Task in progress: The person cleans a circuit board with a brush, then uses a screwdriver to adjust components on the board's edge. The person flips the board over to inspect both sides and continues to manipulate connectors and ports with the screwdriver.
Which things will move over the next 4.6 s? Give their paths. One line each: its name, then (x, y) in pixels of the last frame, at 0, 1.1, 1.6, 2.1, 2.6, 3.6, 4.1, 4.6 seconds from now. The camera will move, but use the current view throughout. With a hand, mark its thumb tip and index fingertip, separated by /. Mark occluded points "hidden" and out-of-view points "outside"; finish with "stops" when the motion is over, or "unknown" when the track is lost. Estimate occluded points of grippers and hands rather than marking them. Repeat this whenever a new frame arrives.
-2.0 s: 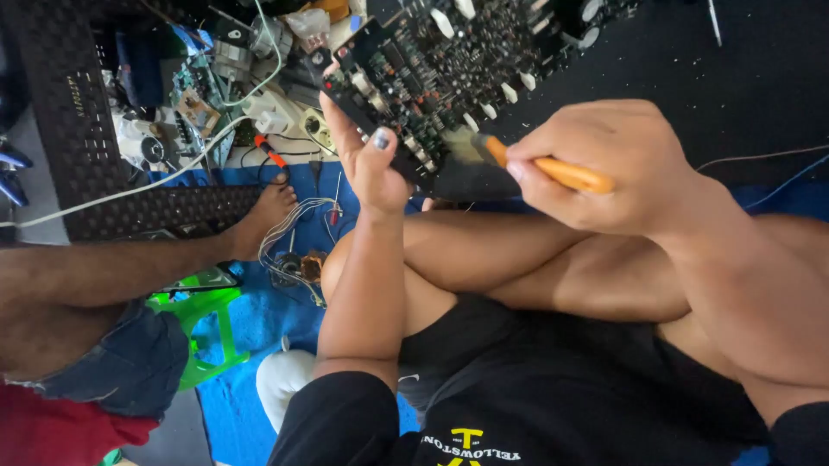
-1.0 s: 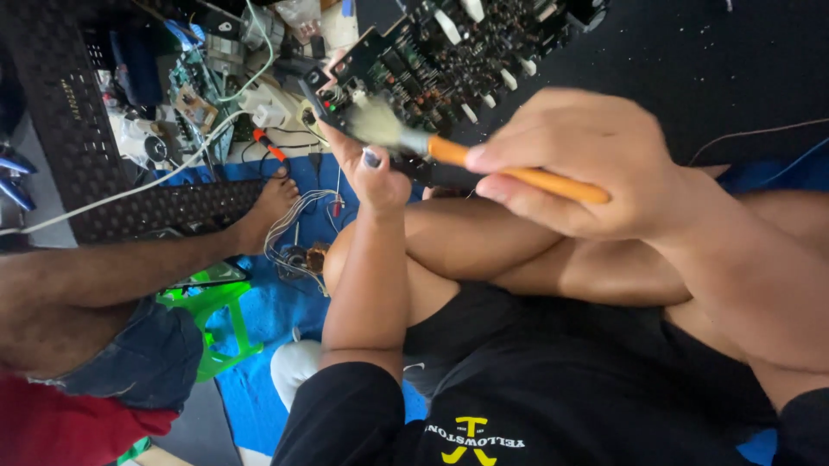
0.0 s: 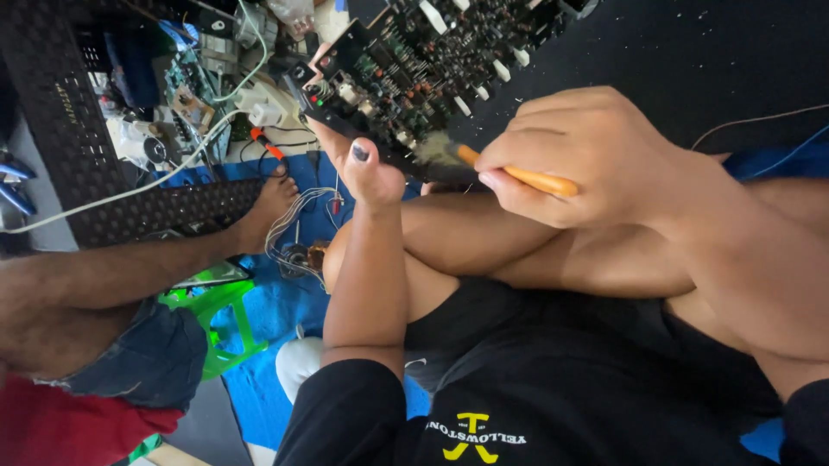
circuit board: (434, 49) (420, 50) (425, 50) (424, 47) (419, 49) (420, 48) (417, 39) (424, 44)
orange-handled paintbrush: (490, 164) (476, 156) (487, 140) (470, 149) (485, 164) (500, 139) (511, 120) (510, 148)
left hand: (364, 141)/(322, 77) (350, 127)/(306, 66) (372, 134)/(311, 76) (375, 140)/(321, 84) (361, 138)/(315, 75) (362, 138)/(320, 73) (368, 144)/(314, 95) (372, 137)/(317, 81)
right hand: (496, 167)/(489, 163) (485, 180)/(476, 161) (493, 160)/(492, 144) (483, 162)/(474, 152) (487, 172)/(478, 164) (506, 146)/(503, 139) (506, 123)/(501, 122) (506, 152)/(513, 149)

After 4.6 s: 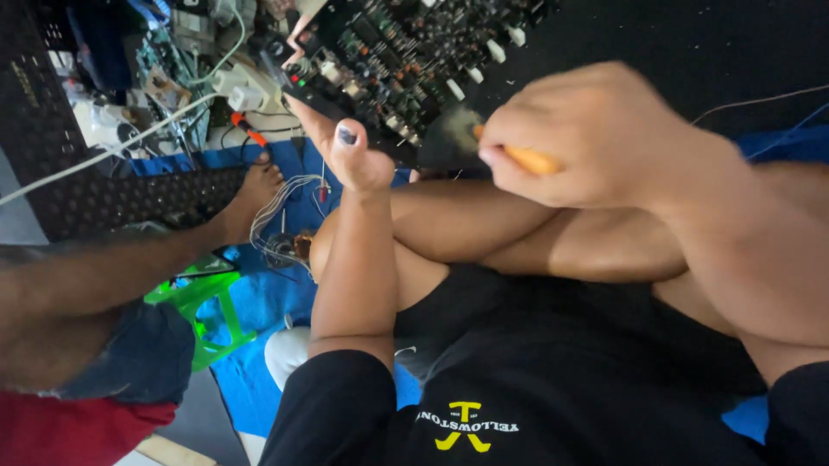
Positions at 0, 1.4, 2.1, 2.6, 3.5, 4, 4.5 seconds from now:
circuit board: (408, 36) (384, 58) (399, 44) (403, 37) (394, 60) (396, 70) (393, 76)
orange-handled paintbrush: (499, 142) (515, 81) (505, 122) (503, 134) (550, 83) (570, 60) (612, 12)
left hand: (357, 133)/(298, 75) (348, 128)/(289, 70) (350, 129)/(288, 68) (333, 119)/(288, 62) (349, 131)/(288, 78) (366, 154)/(307, 84) (365, 150)/(309, 77)
right hand: (494, 147)/(502, 144) (509, 94)/(520, 79) (501, 121)/(501, 115) (502, 135)/(508, 134) (551, 65)/(559, 73) (574, 73)/(582, 54) (715, 19)/(693, 26)

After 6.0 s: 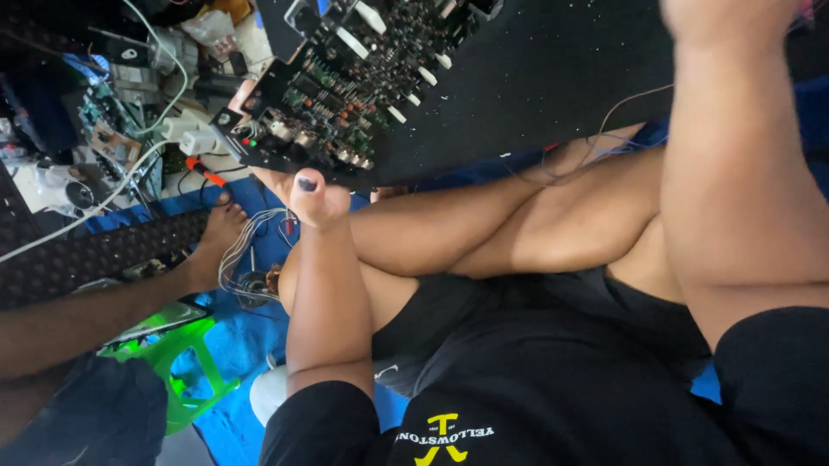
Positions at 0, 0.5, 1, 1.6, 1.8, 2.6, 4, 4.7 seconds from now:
circuit board: (363, 67) (454, 5) outside outside outside (353, 12) (368, 34) (375, 42)
orange-handled paintbrush: hidden hidden hidden outside outside outside (530, 66) (465, 138)
left hand: (309, 175)/(247, 96) (405, 103)/(324, 37) (320, 53)/outside (345, 49)/outside (345, 52)/outside (289, 82)/(219, 19) (315, 103)/(241, 36) (315, 98)/(246, 34)

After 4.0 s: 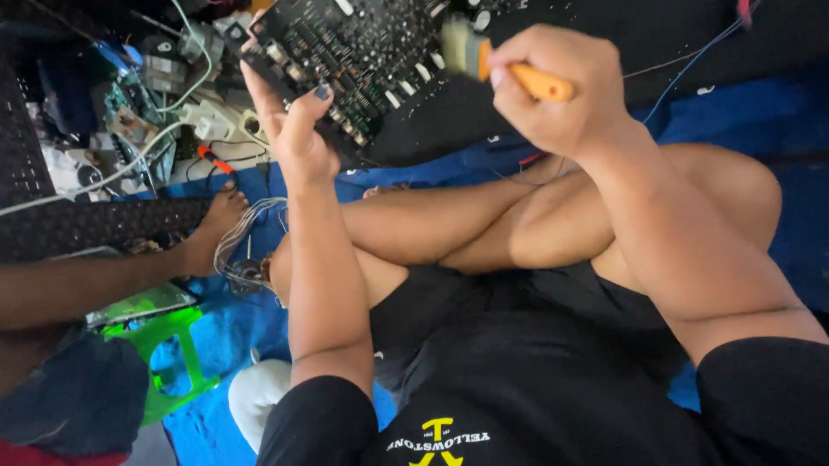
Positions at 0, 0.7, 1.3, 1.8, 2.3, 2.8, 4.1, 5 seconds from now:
circuit board: (369, 45) (375, 53) (380, 28) (377, 27) (377, 15) (401, 5) (361, 55) (373, 55)
orange-handled paintbrush: (505, 67) (450, 130) outside outside outside outside hidden (454, 128)
right hand: (496, 78)/(496, 73) (464, 133)/(453, 122) outside outside/(570, 2) unknown

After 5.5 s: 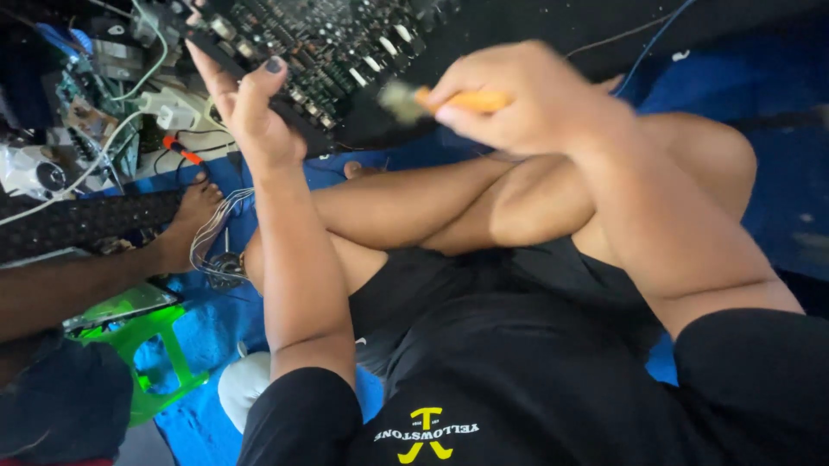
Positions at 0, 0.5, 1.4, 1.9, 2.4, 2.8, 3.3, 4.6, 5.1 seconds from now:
circuit board: (330, 32) (338, 54) (338, 62) (344, 63) (349, 61) stops
orange-handled paintbrush: (438, 100) (428, 111) (409, 131) (410, 154) (429, 163) (423, 167) (427, 164) (417, 165) (416, 164)
left hand: (271, 79)/(200, 17) (282, 72)/(211, 25) (261, 74)/(217, 35) (270, 73)/(224, 31) (293, 79)/(228, 38) (305, 86)/(239, 40) (312, 89)/(246, 43) (296, 84)/(230, 41) (301, 90)/(231, 48)

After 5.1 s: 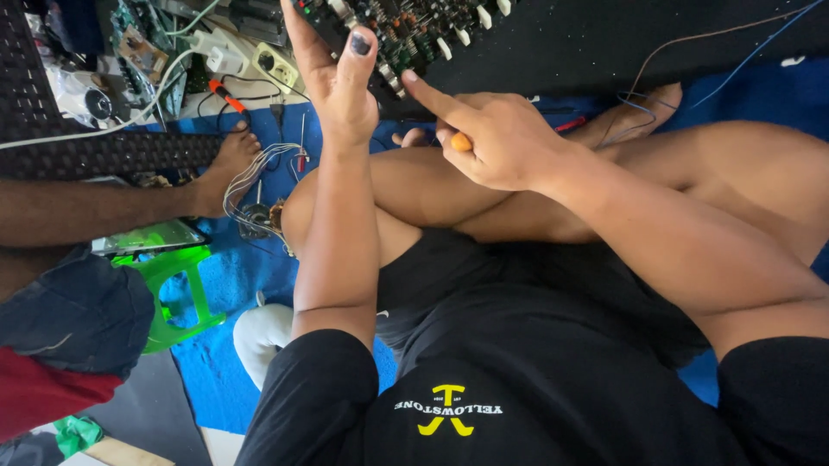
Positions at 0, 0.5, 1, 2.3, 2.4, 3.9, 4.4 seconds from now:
circuit board: (421, 23) outside outside outside outside outside outside
orange-handled paintbrush: (461, 141) (450, 140) hidden outside outside stops
left hand: (361, 44)/outside (341, 42)/outside (323, 42)/outside (385, 44)/outside (415, 60)/outside (359, 29)/outside outside

